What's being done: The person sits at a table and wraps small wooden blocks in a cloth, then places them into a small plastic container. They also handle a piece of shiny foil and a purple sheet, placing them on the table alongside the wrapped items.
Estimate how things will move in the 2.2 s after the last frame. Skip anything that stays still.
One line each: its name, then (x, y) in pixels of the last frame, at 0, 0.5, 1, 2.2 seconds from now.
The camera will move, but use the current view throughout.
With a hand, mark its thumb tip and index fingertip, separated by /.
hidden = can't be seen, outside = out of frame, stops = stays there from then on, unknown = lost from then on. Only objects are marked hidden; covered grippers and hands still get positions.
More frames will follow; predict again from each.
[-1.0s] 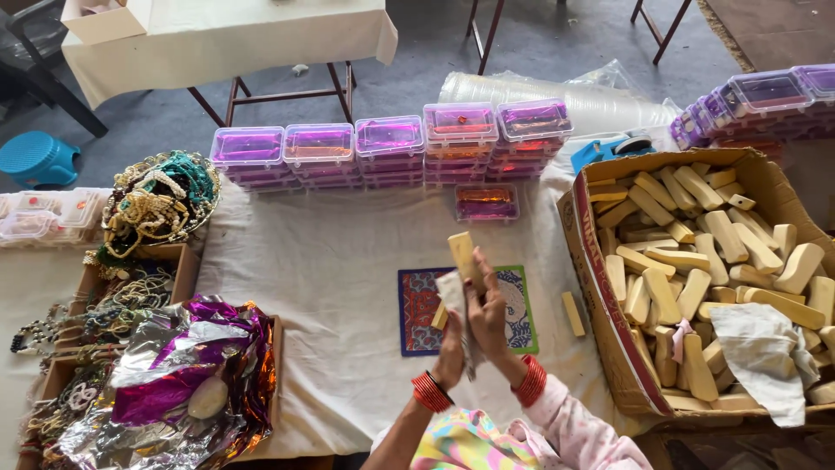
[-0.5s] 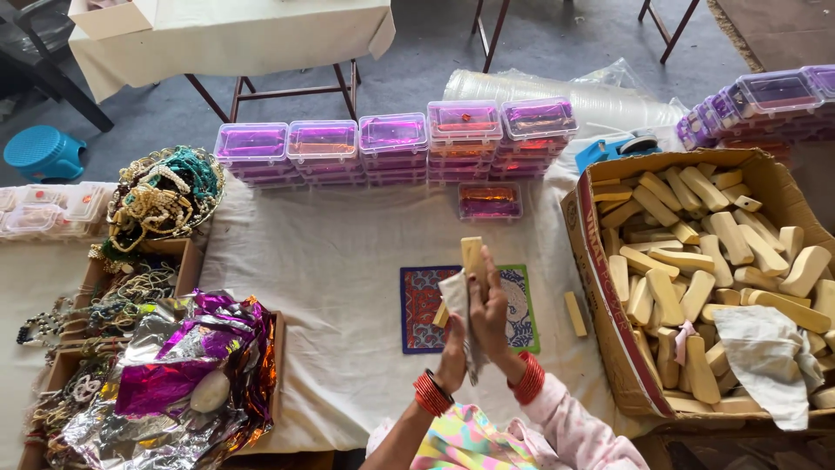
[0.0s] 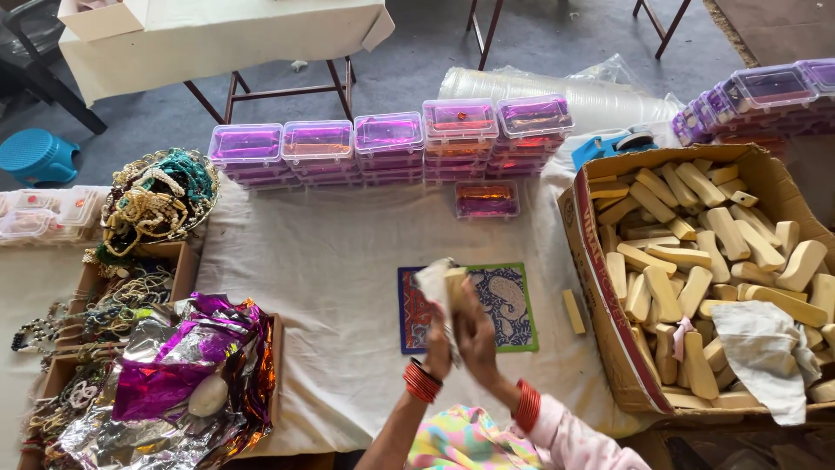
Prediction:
pale wooden block: (457, 295) (451, 322) stops
left hand: (432, 306)/(443, 290) (411, 288)/(441, 273) (407, 287)/(442, 271) (419, 300)/(447, 286)
right hand: (461, 315)/(470, 283) (453, 337)/(464, 304) (451, 341)/(464, 308) (458, 335)/(456, 304)

